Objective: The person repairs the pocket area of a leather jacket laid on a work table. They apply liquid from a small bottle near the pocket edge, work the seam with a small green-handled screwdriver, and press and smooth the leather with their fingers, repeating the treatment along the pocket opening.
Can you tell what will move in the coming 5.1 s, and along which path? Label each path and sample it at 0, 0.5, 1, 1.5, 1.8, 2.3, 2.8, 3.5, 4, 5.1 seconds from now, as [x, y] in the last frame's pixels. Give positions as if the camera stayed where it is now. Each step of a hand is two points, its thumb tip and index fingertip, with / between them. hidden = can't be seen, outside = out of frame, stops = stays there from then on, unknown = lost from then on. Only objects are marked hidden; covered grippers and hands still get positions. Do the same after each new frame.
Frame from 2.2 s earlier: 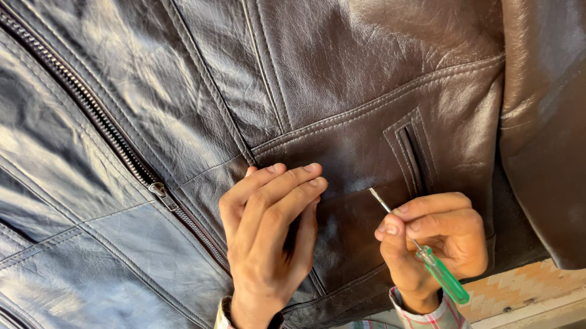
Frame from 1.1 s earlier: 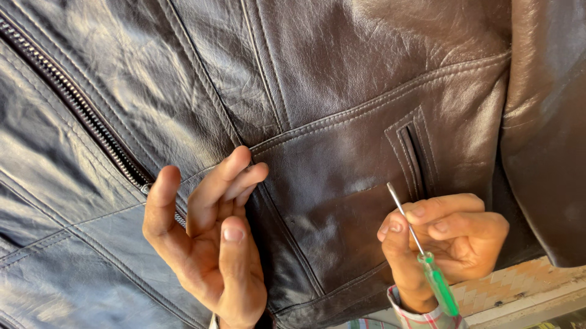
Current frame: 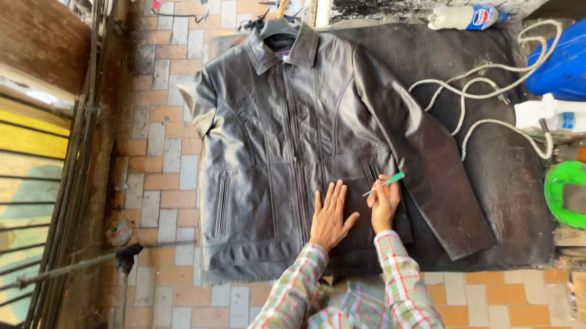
green-handled screwdriver: [385, 183] [460, 180] [468, 151] stops
dark brown leather jacket: [298, 151] [298, 151] [300, 155] [299, 165] [304, 175] stops
left hand: [364, 203]/[346, 167] [230, 214]/[198, 195] [228, 221]/[192, 216] [218, 241]/[187, 230] [292, 210]/[287, 189] [354, 207]/[339, 164] [351, 203]/[346, 174] [346, 222]/[343, 200] [347, 223]/[343, 201] [346, 222]/[338, 197]
right hand: [377, 158]/[379, 151] [435, 183]/[439, 178] [382, 201]/[407, 197] [383, 224]/[404, 218] [357, 207]/[363, 189] [335, 191]/[346, 178] [338, 185]/[342, 175] [354, 213]/[366, 197] [353, 214]/[355, 203] [364, 203]/[359, 195]

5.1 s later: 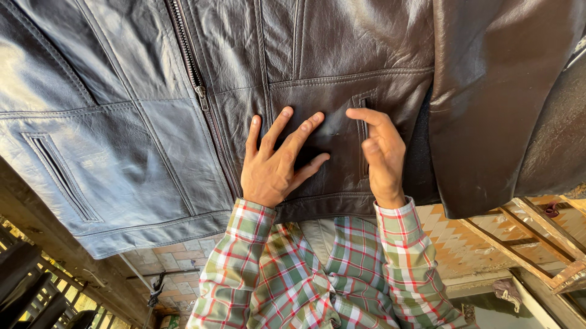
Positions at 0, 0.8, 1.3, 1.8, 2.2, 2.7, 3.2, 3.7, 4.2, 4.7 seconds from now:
dark brown leather jacket: [247, 87] [247, 87] [247, 87] [254, 54] [250, 57] [256, 64] [258, 55] stops
left hand: [323, 152]/[313, 118] [330, 162]/[310, 108] [320, 160]/[298, 125] [320, 179]/[291, 148] [319, 186]/[299, 159] [325, 181]/[321, 135] [329, 165]/[312, 130] [328, 163]/[320, 142] [331, 162]/[316, 137] [334, 165]/[294, 125]
right hand: [364, 137]/[355, 111] [339, 150]/[365, 109] [338, 152]/[374, 113] [333, 181]/[391, 130] [340, 178]/[386, 143] [335, 177]/[378, 159] [336, 173]/[385, 152] [338, 172]/[386, 151] [337, 172]/[385, 149] [334, 173]/[381, 152]

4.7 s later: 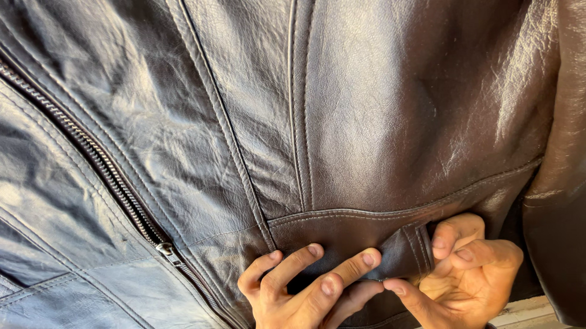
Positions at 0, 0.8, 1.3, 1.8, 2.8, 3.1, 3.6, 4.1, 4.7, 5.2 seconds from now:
left hand: [385, 278]/[320, 269] [387, 278]/[318, 284] [383, 280]/[319, 288] [382, 277]/[314, 289] [371, 265]/[317, 287] [362, 261]/[326, 261] [358, 273]/[351, 255] [358, 275]/[342, 282] [370, 278]/[347, 274] [370, 282]/[325, 292]
right hand: [385, 283]/[455, 256] [388, 282]/[467, 250] [389, 283]/[468, 253] [383, 278]/[458, 254] [385, 265]/[405, 260] [385, 257]/[398, 255] [384, 263]/[405, 251] [381, 263]/[405, 259] [435, 276]/[461, 284] [457, 282]/[443, 272]

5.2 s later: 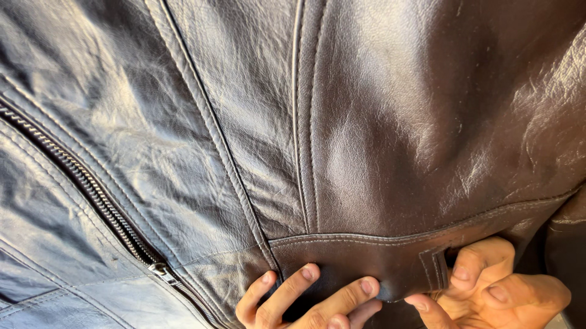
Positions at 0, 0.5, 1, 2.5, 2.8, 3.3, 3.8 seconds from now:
left hand: [378, 297]/[331, 318] [373, 294]/[345, 306] [365, 274]/[329, 285] [359, 284]/[346, 285] [352, 283]/[338, 276] [352, 285]/[340, 282] [366, 265]/[345, 251]
right hand: [468, 291]/[454, 281] [404, 284]/[444, 287] [390, 262]/[402, 259] [380, 266]/[396, 264] [379, 269]/[394, 261] [380, 267]/[397, 261] [384, 263]/[403, 254]

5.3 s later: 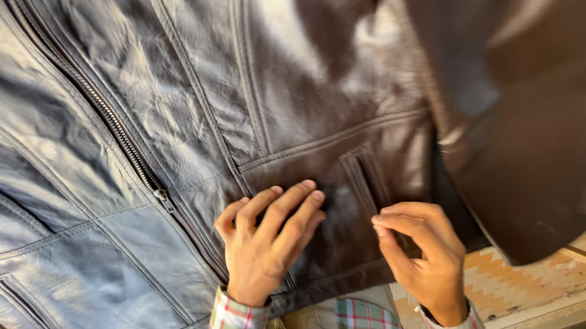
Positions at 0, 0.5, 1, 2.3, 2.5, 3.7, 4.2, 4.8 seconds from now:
green-handled screwdriver: hidden outside hidden [349, 221] [350, 222] [355, 218] [353, 228] [348, 233]
left hand: [315, 214]/[311, 193] [311, 204]/[303, 185] [309, 192]/[308, 173] [328, 185]/[314, 168] [328, 188]/[316, 167] [323, 184]/[316, 165] stops
right hand: [386, 222]/[389, 216] outside unknown

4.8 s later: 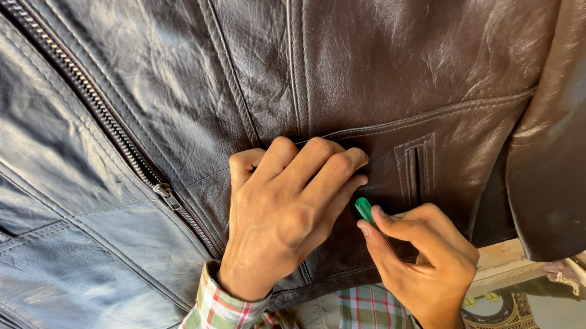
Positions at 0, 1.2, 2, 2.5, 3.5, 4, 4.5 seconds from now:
green-handled screwdriver: [375, 226] [400, 216] [428, 190] stops
left hand: [361, 177]/[358, 153] [369, 180]/[365, 150] [356, 195]/[357, 154] [350, 210]/[352, 158] [350, 208]/[354, 155] [352, 196]/[357, 154] [343, 211]/[357, 156]
right hand: [365, 217]/[382, 209] [391, 219]/[406, 199] [381, 178]/[414, 167] stops

